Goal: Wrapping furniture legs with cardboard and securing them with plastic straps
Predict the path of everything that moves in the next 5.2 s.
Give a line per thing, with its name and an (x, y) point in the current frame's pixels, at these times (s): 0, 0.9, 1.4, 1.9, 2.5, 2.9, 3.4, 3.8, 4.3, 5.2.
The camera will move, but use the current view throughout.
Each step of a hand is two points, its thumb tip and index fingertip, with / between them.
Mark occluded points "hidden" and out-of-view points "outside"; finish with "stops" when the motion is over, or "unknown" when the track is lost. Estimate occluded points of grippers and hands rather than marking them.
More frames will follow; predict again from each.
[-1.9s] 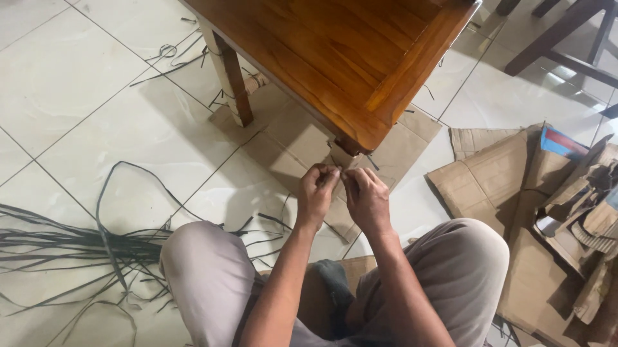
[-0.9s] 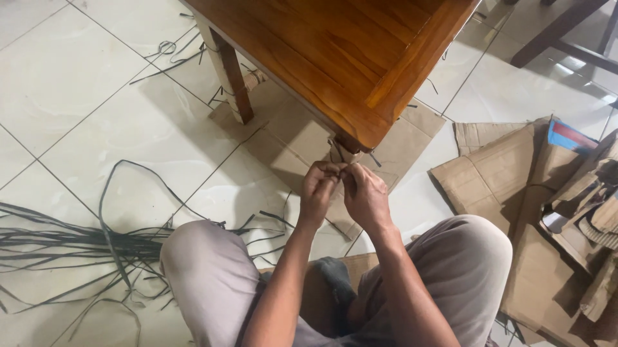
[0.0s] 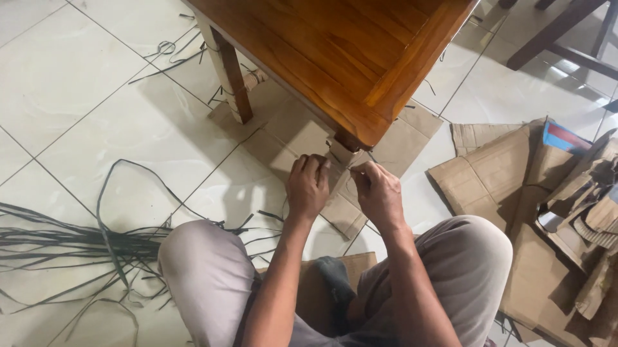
left hand: (327, 162)/(327, 164) (322, 156)/(322, 166) (319, 151)/(318, 163) (322, 161)/(332, 169) (323, 164)/(333, 168) (326, 164)/(335, 169) (325, 164)/(334, 169) (339, 171)/(344, 177) (340, 173)/(348, 173) (341, 168)/(343, 166)
right hand: (354, 175)/(354, 174) (359, 186)/(349, 181) (355, 188)/(348, 183) (358, 184)/(353, 177) (356, 186)/(349, 178) (362, 174)/(356, 163) (349, 175)/(349, 171) (351, 173)/(348, 166) stops

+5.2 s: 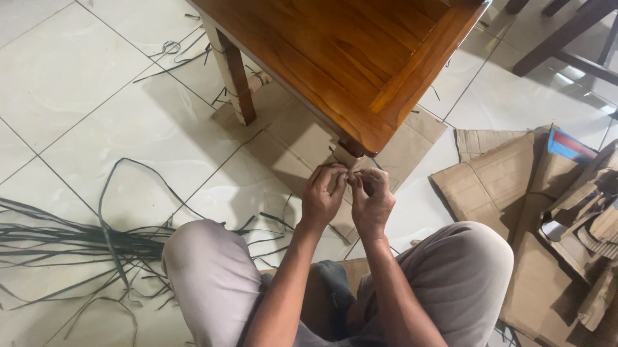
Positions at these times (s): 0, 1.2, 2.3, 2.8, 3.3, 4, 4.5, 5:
left hand: (344, 173)/(347, 171) (342, 171)/(346, 170) (343, 172)/(341, 170) (331, 160)/(330, 163) (340, 164)/(336, 166) (336, 163)/(333, 164) (344, 175)/(330, 153) (352, 180)/(330, 160)
right hand: (352, 175)/(358, 171) (349, 178)/(348, 175) (345, 180)/(345, 173) (354, 178)/(355, 175) (358, 179)/(359, 178) (351, 189)/(350, 194) (380, 183)/(380, 181) (378, 191)/(372, 189)

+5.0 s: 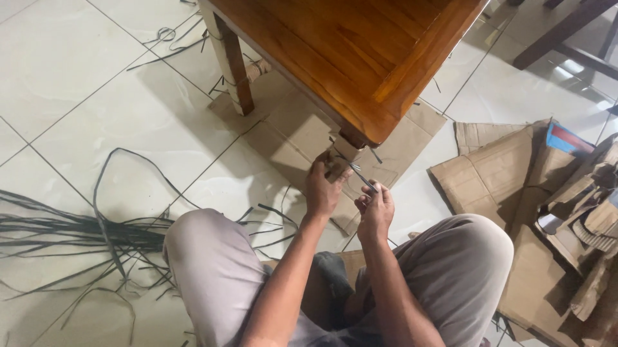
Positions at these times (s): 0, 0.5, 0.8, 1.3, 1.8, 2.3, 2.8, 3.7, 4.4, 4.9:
short black plastic strap: hidden hidden hidden hidden hidden hidden hidden (268, 242) (261, 235) (260, 222)
long black plastic strap: hidden hidden hidden hidden hidden hidden (214, 263) (252, 221) (238, 203) (238, 203)
left hand: (351, 173)/(329, 153) (317, 194)/(311, 183) (309, 239)/(308, 229) (268, 251)/(266, 240) (264, 249)/(264, 238) (231, 256)/(227, 252) (218, 260)/(212, 257) (269, 241)/(275, 244) (256, 224)/(253, 222) (251, 210)/(251, 209)
right hand: (378, 184)/(371, 182) (338, 201)/(336, 202) (321, 218)/(319, 220) (291, 233)/(290, 235) (286, 236)/(285, 238) (276, 246)/(277, 247) (275, 251)/(275, 252) (263, 235)/(264, 239) (265, 235)/(270, 239) (273, 236)/(276, 237)

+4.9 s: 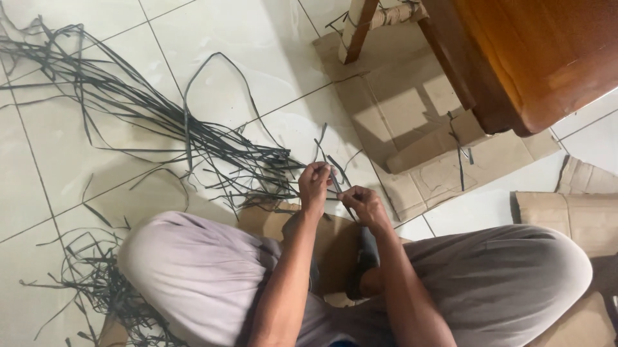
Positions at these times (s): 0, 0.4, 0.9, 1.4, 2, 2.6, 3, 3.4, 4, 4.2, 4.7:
short black plastic strap: (333, 180) (344, 179) (358, 178) (380, 180) (392, 199) (383, 174) (370, 176) (363, 175) (365, 180) (369, 182) (378, 183)
left hand: (329, 166)/(327, 165) (338, 161)/(332, 155) (355, 158)/(352, 153) (373, 156)/(370, 150) (394, 180)/(389, 184) (384, 169)/(381, 167) (364, 156)/(362, 155) (341, 146)/(337, 146) (345, 148)/(340, 148) (353, 150)/(348, 150) (379, 161)/(370, 165)
right hand: (341, 198)/(342, 201) (351, 206)/(352, 207) (360, 206)/(366, 208) (378, 192)/(375, 199) (387, 191)/(391, 198) (384, 197)/(386, 200) (379, 208)/(380, 209) (388, 204)/(388, 211) (394, 217)/(394, 219) (398, 224)/(393, 222) (402, 192)/(405, 185)

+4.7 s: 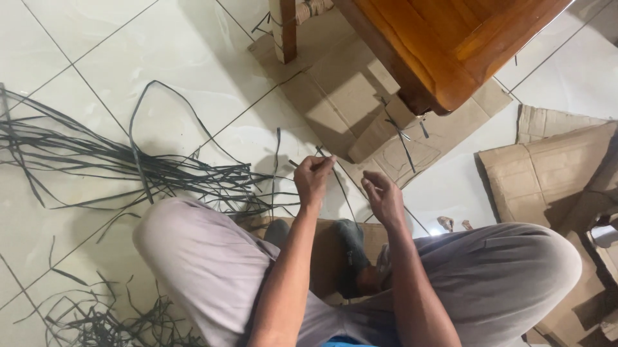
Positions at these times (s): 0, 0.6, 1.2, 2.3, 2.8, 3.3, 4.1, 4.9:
short black plastic strap: (338, 178) (362, 185) (360, 186) (356, 188) (357, 187) (363, 171) (361, 177) (349, 169)
left hand: (334, 157)/(327, 162) (368, 186)/(363, 181) (368, 185)/(362, 180) (360, 172)/(360, 169) (360, 172)/(362, 170) (358, 171)/(358, 169) (358, 170)/(357, 169) (278, 151)/(280, 153)
right hand: (363, 182)/(366, 174) (365, 172)/(366, 169) (364, 173)/(365, 169) (362, 174)/(363, 167) (361, 169)/(363, 170) (362, 171)/(360, 172) (366, 173)/(364, 175) (419, 188)/(418, 186)

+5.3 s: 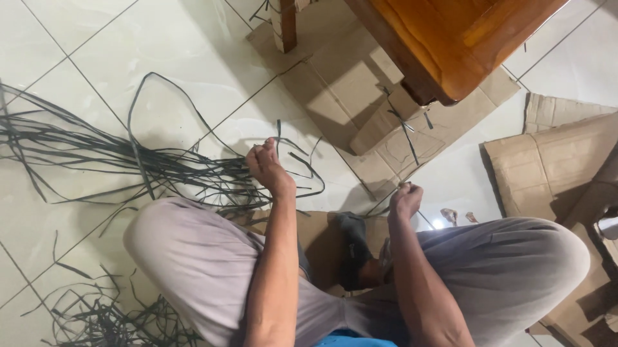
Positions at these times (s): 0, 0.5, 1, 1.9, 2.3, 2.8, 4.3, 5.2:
short black plastic strap: (343, 164) (374, 170) (354, 173) (387, 137) (372, 128) (377, 146) (382, 162) (378, 161)
left hand: (258, 146)/(263, 148) (336, 151)/(339, 153) (323, 138)/(325, 139) (376, 98)/(382, 102) (360, 118)/(358, 121) (364, 133)/(369, 131) (382, 153)/(379, 156) (379, 155)/(377, 157)
right hand: (407, 183)/(406, 184) (352, 170)/(354, 157) (369, 168)/(369, 176) (401, 119)/(398, 124) (399, 125)/(399, 128) (394, 142)/(391, 142) (384, 165)/(384, 161) (385, 154)/(379, 158)

